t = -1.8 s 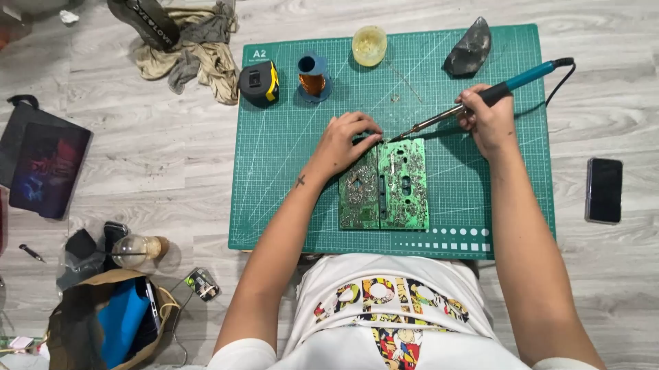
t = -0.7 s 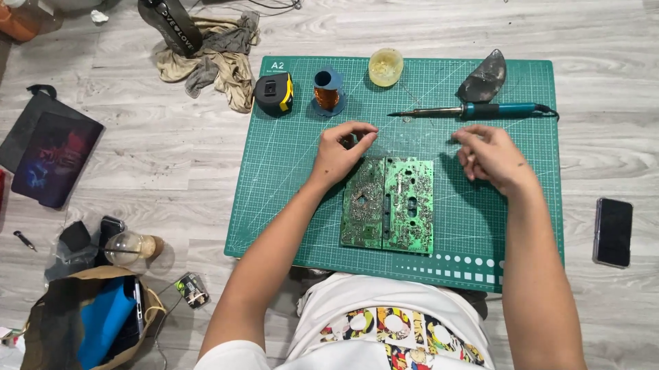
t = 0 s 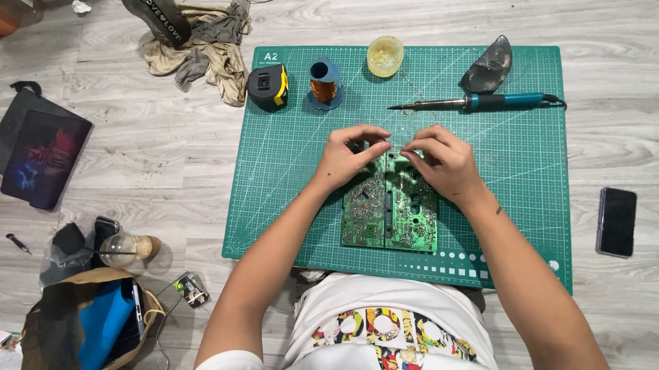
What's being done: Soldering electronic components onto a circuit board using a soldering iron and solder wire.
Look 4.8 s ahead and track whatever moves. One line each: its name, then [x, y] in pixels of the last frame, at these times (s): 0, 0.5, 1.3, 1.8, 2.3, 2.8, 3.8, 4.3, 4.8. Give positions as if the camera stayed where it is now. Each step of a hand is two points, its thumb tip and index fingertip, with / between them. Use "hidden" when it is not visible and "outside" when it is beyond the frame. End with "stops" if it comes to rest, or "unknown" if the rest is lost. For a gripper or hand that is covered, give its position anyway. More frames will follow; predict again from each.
left hand: [387, 147]/[389, 136] [378, 139]/[386, 133] [390, 153]/[394, 150] [393, 157]/[397, 153] [396, 158]/[400, 153] [395, 157]/[399, 152] [394, 159]/[396, 155] [385, 162]/[389, 157] [377, 154]/[380, 148]
right hand: [408, 147]/[409, 147] [409, 143]/[409, 146] [406, 152]/[407, 149] [405, 155]/[408, 154] [404, 153]/[406, 155] [404, 153]/[405, 153] [447, 124]/[448, 122] [479, 124]/[489, 92] [481, 120]/[481, 101]

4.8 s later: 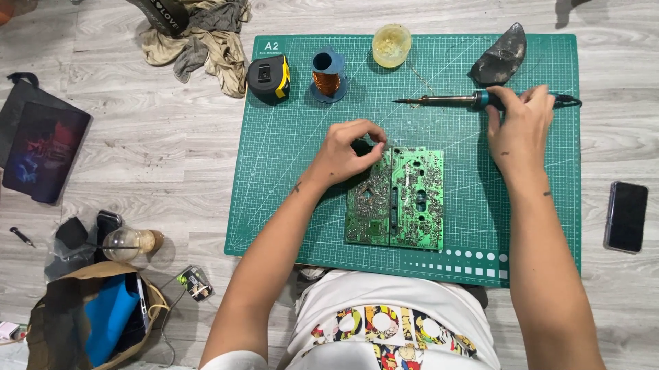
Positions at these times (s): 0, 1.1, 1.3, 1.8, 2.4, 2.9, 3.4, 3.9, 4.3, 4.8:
teal and black soldering iron: [481, 100] [530, 105] [516, 121] [493, 121] [489, 122] [488, 123] [486, 124] [491, 121] stops
right hand: [492, 109]/[492, 89] [562, 88]/[543, 87] [539, 93]/[504, 107] [496, 93]/[481, 112] [493, 94]/[479, 113] [491, 94]/[479, 114] [490, 95]/[478, 115] [498, 89]/[481, 110] [499, 89]/[478, 118] [513, 83]/[476, 117]

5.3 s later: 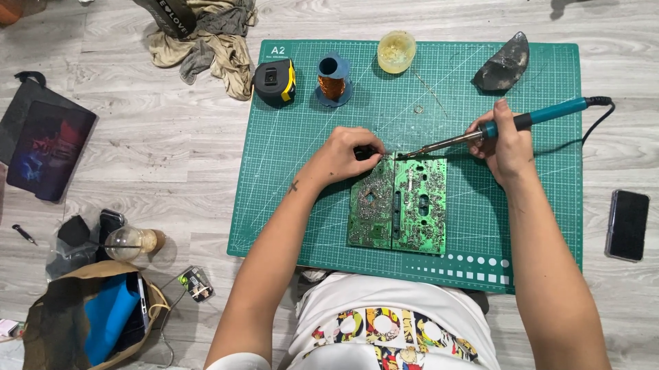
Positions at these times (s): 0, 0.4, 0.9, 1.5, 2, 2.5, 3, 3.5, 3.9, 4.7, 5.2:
right hand: [505, 96]/[474, 129] [502, 99]/[474, 128] [492, 104]/[479, 124] [485, 107]/[469, 129] [486, 104]/[472, 128] [484, 108]/[471, 124] [512, 91]/[482, 116] [491, 105]/[487, 117] [492, 103]/[481, 117] [483, 110]/[476, 125] [485, 110]/[475, 124]

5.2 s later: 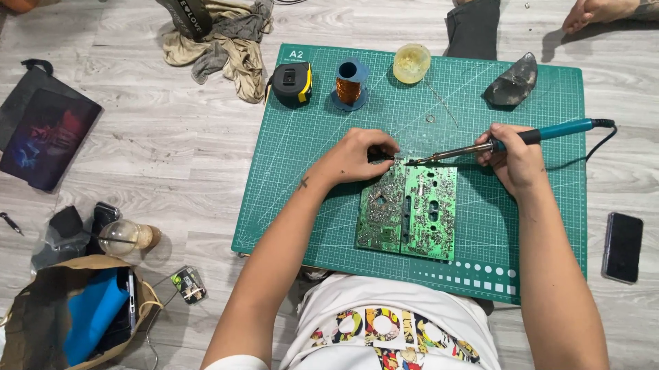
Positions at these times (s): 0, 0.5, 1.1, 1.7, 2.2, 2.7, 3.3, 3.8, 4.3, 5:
teal and black soldering iron: [499, 144] [509, 134] [484, 130] stops
short thin piece of solder wire: [397, 160] [399, 154] [393, 131] [416, 154] stops
left hand: [389, 164]/[398, 150] [392, 153]/[394, 151] [386, 136]/[390, 124] [407, 151]/[409, 145] [403, 154]/[408, 138] [401, 149]/[405, 142] [404, 156]/[408, 150] stops
right hand: [495, 127]/[485, 138] [510, 113]/[496, 124] [478, 142]/[475, 147] [426, 157]/[428, 152] [431, 153]/[430, 154] [432, 153]/[431, 153] [424, 154]/[422, 149] [421, 155]/[423, 151] [427, 149]/[425, 147] [422, 152]/[421, 151]

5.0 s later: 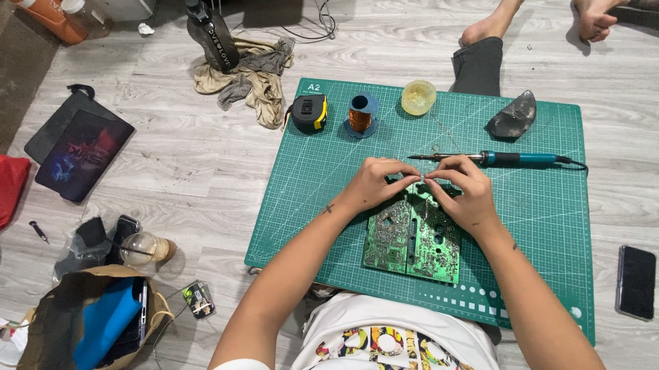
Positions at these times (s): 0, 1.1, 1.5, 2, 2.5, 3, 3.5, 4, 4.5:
teal and black soldering iron: [487, 158] [492, 163] [547, 151] [555, 167] [523, 175] [511, 176] stops
short thin piece of solder wire: [422, 178] [414, 189] [413, 186] [413, 183] [413, 187] [412, 187] [412, 188] [412, 189] hidden
left hand: [415, 177]/[419, 174] [406, 192]/[407, 188] [406, 188]/[409, 182] [405, 187]/[412, 177] [404, 189]/[408, 184] [403, 188]/[408, 183] [401, 189]/[407, 186] [402, 191]/[407, 185] [380, 180]/[401, 172]
right hand: [429, 177]/[428, 176] [496, 173]/[498, 157] [551, 153]/[576, 138] [571, 155]/[556, 151] [504, 169]/[511, 172] [491, 172]/[495, 173] [487, 174]/[491, 175] stops

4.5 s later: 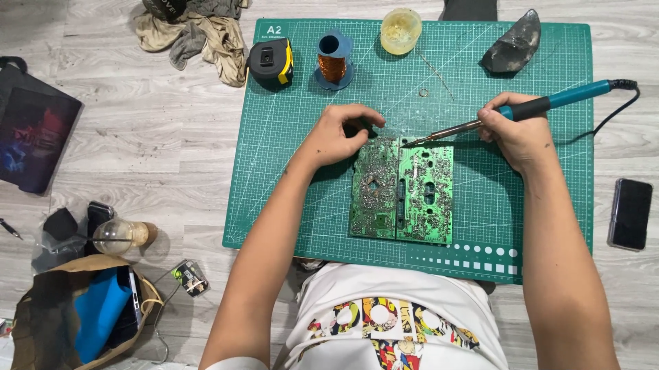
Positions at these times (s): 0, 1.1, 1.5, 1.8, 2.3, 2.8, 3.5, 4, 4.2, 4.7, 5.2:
left hand: [360, 133]/[383, 120] [390, 144]/[391, 139] [391, 143]/[390, 138] [391, 143]/[390, 138] [391, 135]/[391, 132] [387, 139]/[390, 137] stops

